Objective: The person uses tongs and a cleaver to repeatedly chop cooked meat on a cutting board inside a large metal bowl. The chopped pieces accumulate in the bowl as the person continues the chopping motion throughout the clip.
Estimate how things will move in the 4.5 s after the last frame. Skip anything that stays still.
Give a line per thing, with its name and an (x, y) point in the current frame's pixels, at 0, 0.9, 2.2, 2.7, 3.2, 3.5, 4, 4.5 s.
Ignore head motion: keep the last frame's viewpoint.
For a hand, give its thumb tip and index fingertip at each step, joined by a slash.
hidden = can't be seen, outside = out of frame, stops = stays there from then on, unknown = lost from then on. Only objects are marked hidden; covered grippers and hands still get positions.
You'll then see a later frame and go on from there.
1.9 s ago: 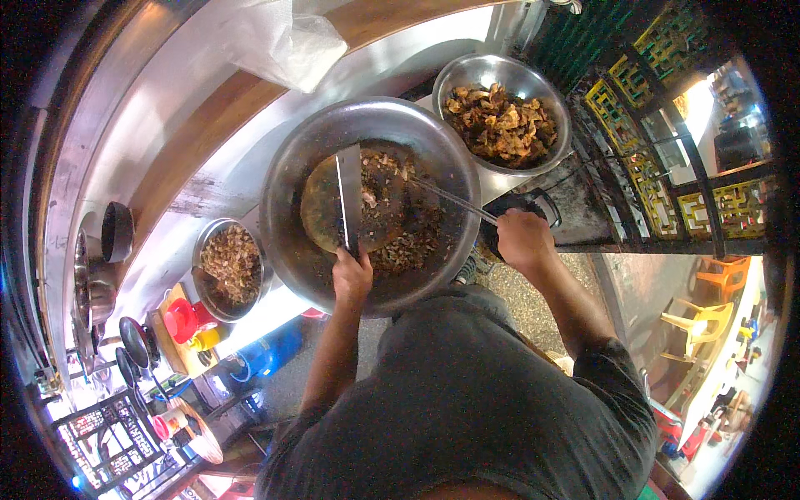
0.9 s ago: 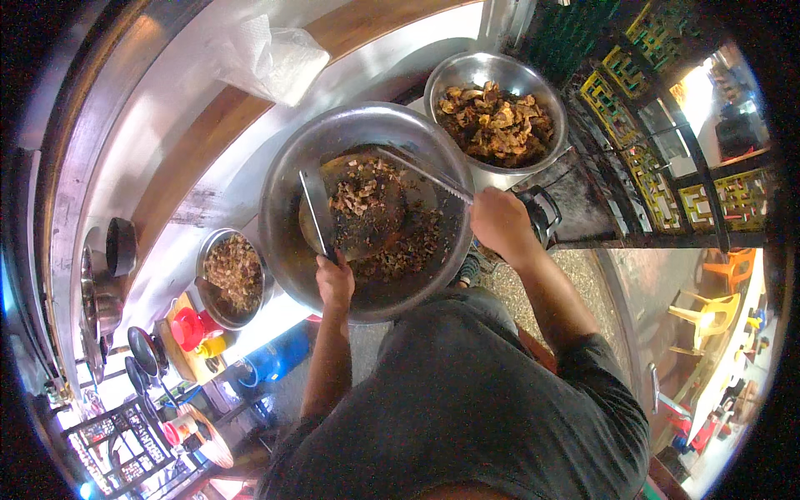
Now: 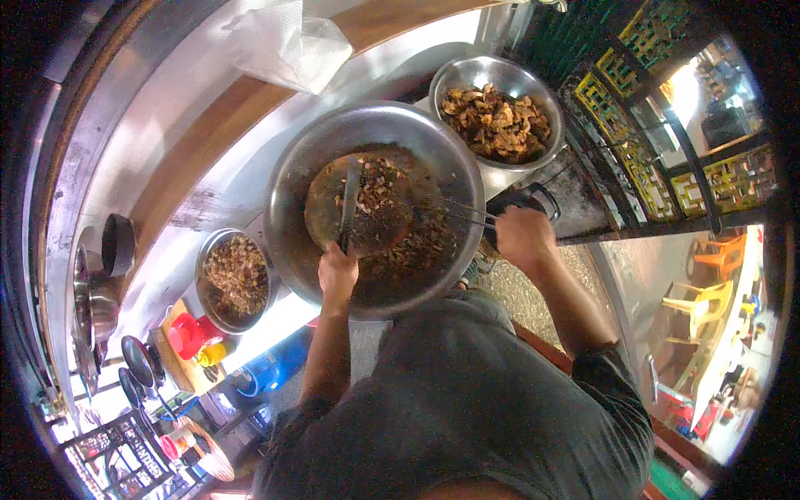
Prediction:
steel cleaver: (350, 204) (352, 213) (359, 208) (354, 192) (367, 204) (350, 198) (373, 209) (377, 208)
long metal tongs: (456, 211) (450, 202) (430, 201) (442, 196) (434, 179) (441, 200) (457, 193) (467, 169)
pile of chopped meat: (374, 185) (374, 185) (366, 203) (371, 191) (368, 197) (359, 198) stops
left hand: (351, 249)/(336, 250) (356, 254)/(342, 260) (375, 246)/(363, 254) (376, 243)/(360, 249) (375, 244)/(362, 253) (377, 245)/(364, 254) (385, 252)/(370, 262) (389, 259)/(371, 264)
right hand: (506, 234)/(510, 233) (507, 222)/(515, 221) (491, 219)/(494, 215) (496, 223)/(501, 219) (484, 208)/(489, 206) (496, 224)/(501, 221) (513, 220)/(516, 216) (525, 207)/(527, 200)

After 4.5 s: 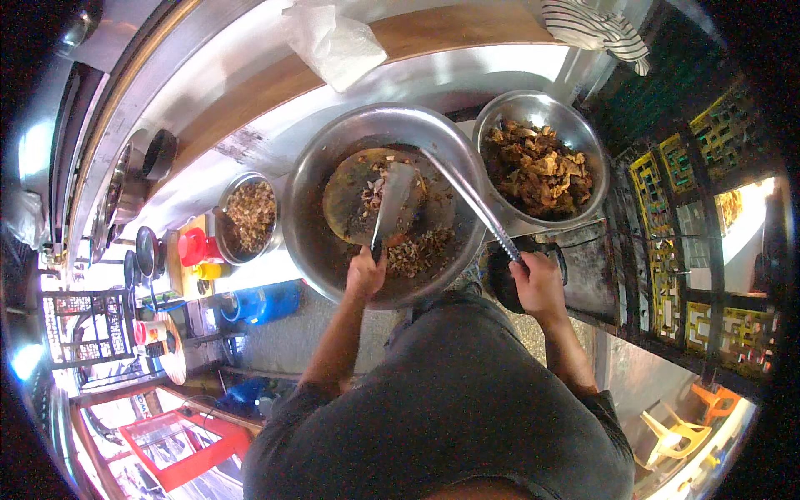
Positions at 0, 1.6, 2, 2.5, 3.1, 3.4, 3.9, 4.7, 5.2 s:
steel cleaver: (391, 206) (352, 206) (353, 195) (366, 201) (373, 200) (359, 201) (335, 202) (373, 192) (402, 213)
long metal tongs: (475, 204) (413, 212) (424, 211) (431, 212) (448, 209) (464, 201) (464, 206) (463, 230) (497, 254)
pile of chopped meat: (381, 191) (381, 191) (381, 191) (381, 191) (381, 191) (381, 191) (381, 191) (396, 197) (418, 226)
left hand: (382, 255)/(366, 253) (357, 242)/(347, 247) (357, 236)/(349, 240) (364, 246)/(352, 244) (367, 250)/(355, 249) (364, 250)/(353, 250) (343, 243)/(333, 250) (353, 214)/(342, 209) (380, 252)/(371, 244)
right hand: (515, 264)/(522, 258) (461, 243)/(469, 241) (467, 244)/(475, 243) (475, 257)/(481, 254) (485, 265)/(493, 265) (500, 264)/(508, 261) (505, 269)/(512, 263) (476, 299)/(487, 294) (488, 317)/(498, 317)

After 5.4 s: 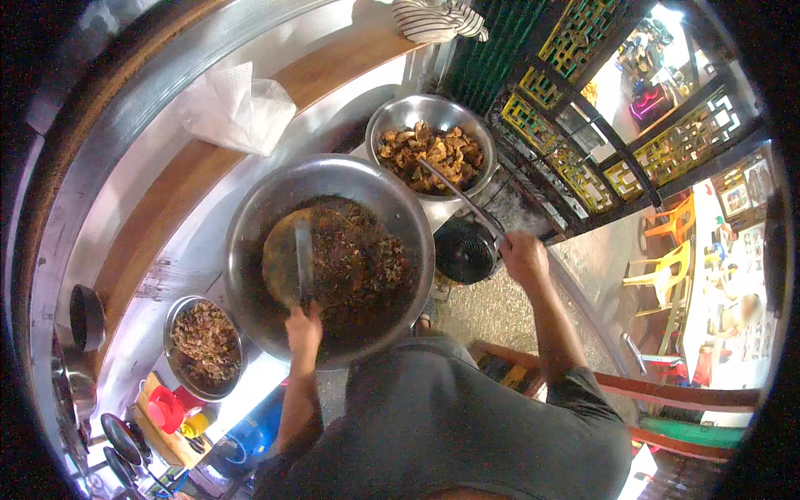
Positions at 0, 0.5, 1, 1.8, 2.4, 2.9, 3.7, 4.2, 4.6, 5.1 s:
steel cleaver: (304, 262) (383, 261) (301, 283) (303, 266) (277, 265) (301, 263) (281, 259) (309, 260) (303, 256) (280, 299)
long metal tongs: (462, 197) (422, 127) (439, 151) (373, 271) (373, 264) (375, 266) (377, 266) (378, 267) (385, 264) (384, 261)
browned slab of meat: hidden (392, 136) (374, 132) (312, 253) (312, 251) (316, 251) (310, 251) (310, 252) (318, 252) (310, 253)
left hand: (315, 303)/(307, 310) (384, 308)/(369, 312) (315, 321)/(304, 328) (316, 305)/(304, 313) (309, 301)/(300, 311) (313, 302)/(301, 311) (313, 298)/(300, 307) (322, 301)/(308, 306) (323, 297)/(313, 307) (306, 327)/(295, 335)
right hand: (504, 243)/(508, 244) (453, 137)/(452, 135) (505, 166)/(512, 169) (426, 290)/(432, 286) (424, 281)/(431, 280) (425, 283)/(430, 280) (428, 285)/(435, 284) (431, 281)/(436, 280) (439, 279)/(444, 278) (439, 281)/(445, 279)

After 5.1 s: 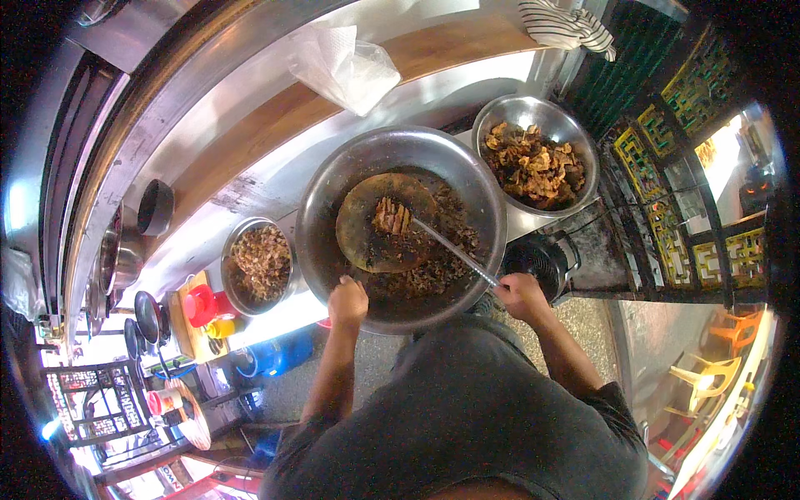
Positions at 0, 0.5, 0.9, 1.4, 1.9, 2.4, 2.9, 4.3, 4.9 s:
steel cleaver: (346, 247) (364, 222) (380, 226) (355, 214) (386, 223) (383, 218) (404, 229) (374, 224) (364, 221)
long metal tongs: (455, 250) (440, 247) (441, 260) (446, 261) (448, 264) (453, 265) (463, 264) (478, 264) (472, 262)
browned slab of meat: (391, 216) (398, 222) (405, 223) (406, 223) (406, 223) (406, 221) (394, 216) stops
left hand: (359, 282)/(347, 285) (368, 266)/(356, 271) (372, 266)/(359, 267) (366, 261)/(357, 265) (377, 263)/(364, 266) (385, 270)/(371, 270) (388, 268)/(375, 267) (381, 269)/(368, 273) (380, 267)/(367, 272)
right hand: (498, 290)/(504, 291) (485, 286)/(491, 280) (483, 299)/(486, 299) (488, 305)/(490, 304) (493, 307)/(494, 306) (494, 318)/(498, 313) (507, 315)/(510, 314) (526, 304)/(532, 306) (518, 297)/(526, 301)

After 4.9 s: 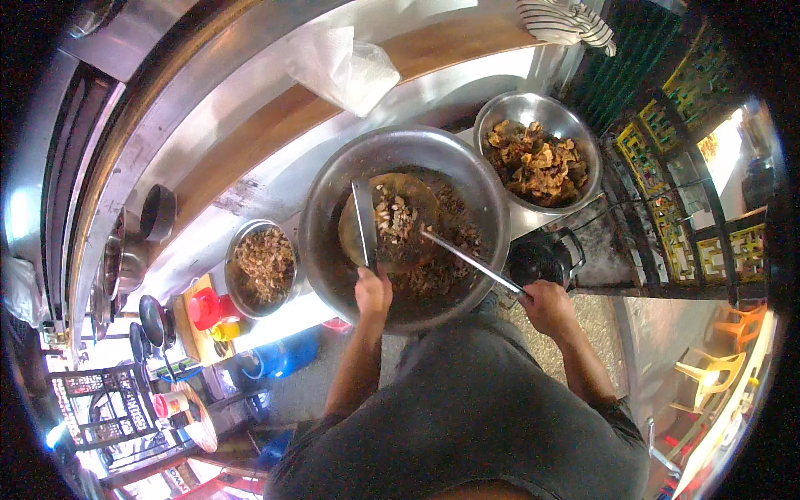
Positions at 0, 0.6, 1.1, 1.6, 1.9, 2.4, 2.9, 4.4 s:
steel cleaver: (365, 222) (408, 228) (447, 243) (393, 230) (396, 243) (372, 230) (385, 223) (404, 225)
long metal tongs: (474, 261) (484, 263) (557, 215) (556, 147) (557, 129) (440, 246) (439, 264) (464, 249)
browned slab of meat: (395, 216) (424, 220) hidden hidden hidden hidden hidden hidden
small dark piece of meat: hidden hidden hidden hidden (509, 124) (388, 223) (395, 236) (395, 223)
left hand: (382, 268)/(369, 273) (393, 267)/(381, 271) (426, 287)/(408, 289) (387, 274)/(379, 270) (393, 292)/(380, 289) (374, 270)/(365, 270) (385, 263)/(373, 267) (405, 265)/(391, 271)
right hand: (522, 295)/(529, 299) (529, 312)/(535, 315) (588, 270)/(594, 270) (590, 165)/(595, 168) (597, 134)/(607, 137) (491, 280)/(496, 279) (479, 306)/(483, 307) (507, 288)/(512, 287)

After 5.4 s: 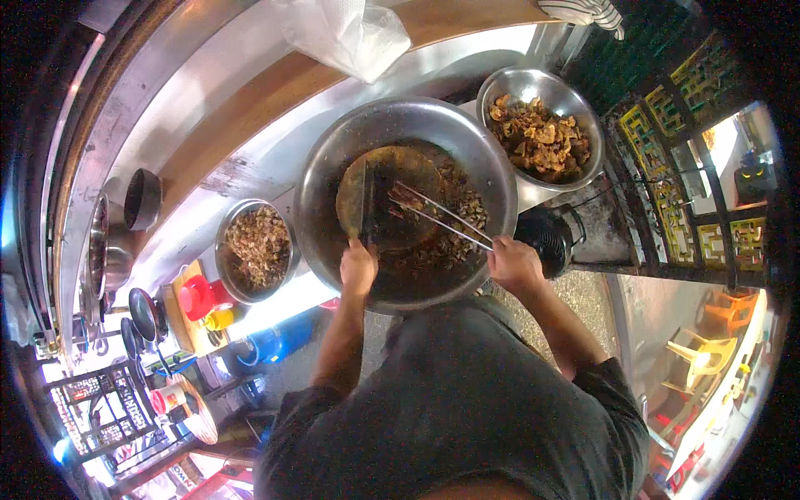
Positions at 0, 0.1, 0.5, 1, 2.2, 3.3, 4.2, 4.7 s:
steel cleaver: (368, 204) (368, 199) (374, 198) (378, 194) (402, 205) (380, 199) (351, 190) (397, 208)
long metal tongs: (444, 216) (449, 217) (452, 230) (458, 227) (469, 240) (492, 214) (526, 126) (573, 138)
small dark piece of meat: (405, 200) (408, 199) (398, 201) (405, 197) (410, 198) (426, 199) stops
right hand: (493, 254)/(500, 251) (496, 258)/(503, 255) (497, 273)/(503, 271) (502, 278)/(507, 274) (511, 285)/(517, 284) (540, 263)/(544, 265) (551, 163)/(553, 164) (600, 208)/(605, 204)

